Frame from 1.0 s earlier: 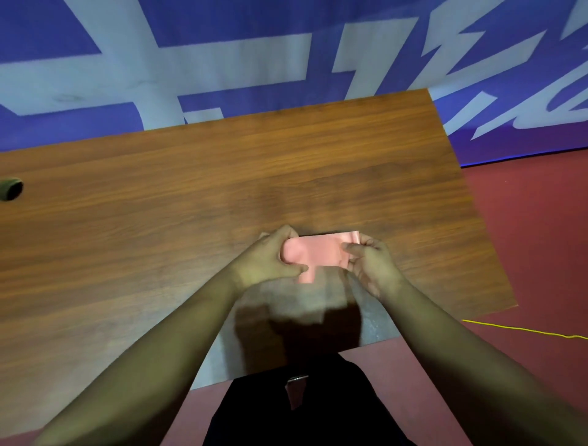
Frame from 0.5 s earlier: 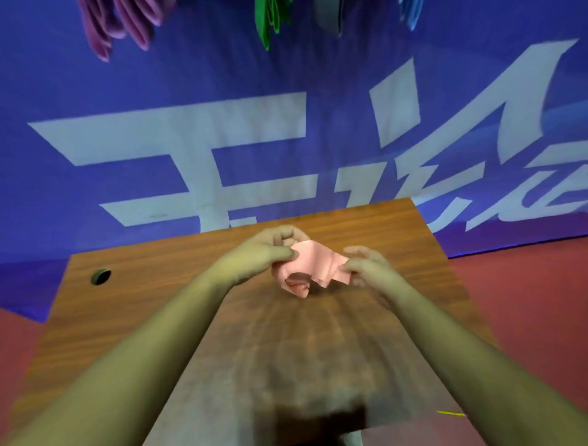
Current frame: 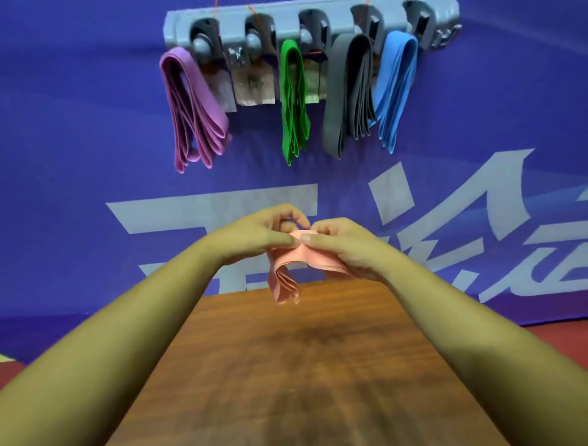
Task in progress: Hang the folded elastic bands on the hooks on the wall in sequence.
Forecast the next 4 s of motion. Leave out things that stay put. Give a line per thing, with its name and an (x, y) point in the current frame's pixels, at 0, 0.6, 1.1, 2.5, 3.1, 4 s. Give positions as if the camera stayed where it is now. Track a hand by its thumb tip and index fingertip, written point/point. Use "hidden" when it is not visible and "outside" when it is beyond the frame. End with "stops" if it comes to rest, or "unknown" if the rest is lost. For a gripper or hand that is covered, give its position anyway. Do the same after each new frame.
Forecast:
folded salmon-pink elastic bands: (301, 256) (289, 179) (236, 86) (243, 50) (238, 56) (240, 62)
left hand: (297, 242)/(308, 231) (274, 164)/(277, 169) (223, 73)/(225, 63) (224, 55)/(219, 49) (213, 72)/(212, 64) (222, 87)/(229, 78)
right hand: (300, 236)/(308, 249) (300, 167)/(296, 173) (243, 69)/(245, 69) (254, 49)/(251, 49) (251, 60)/(247, 51) (264, 80)/(260, 67)

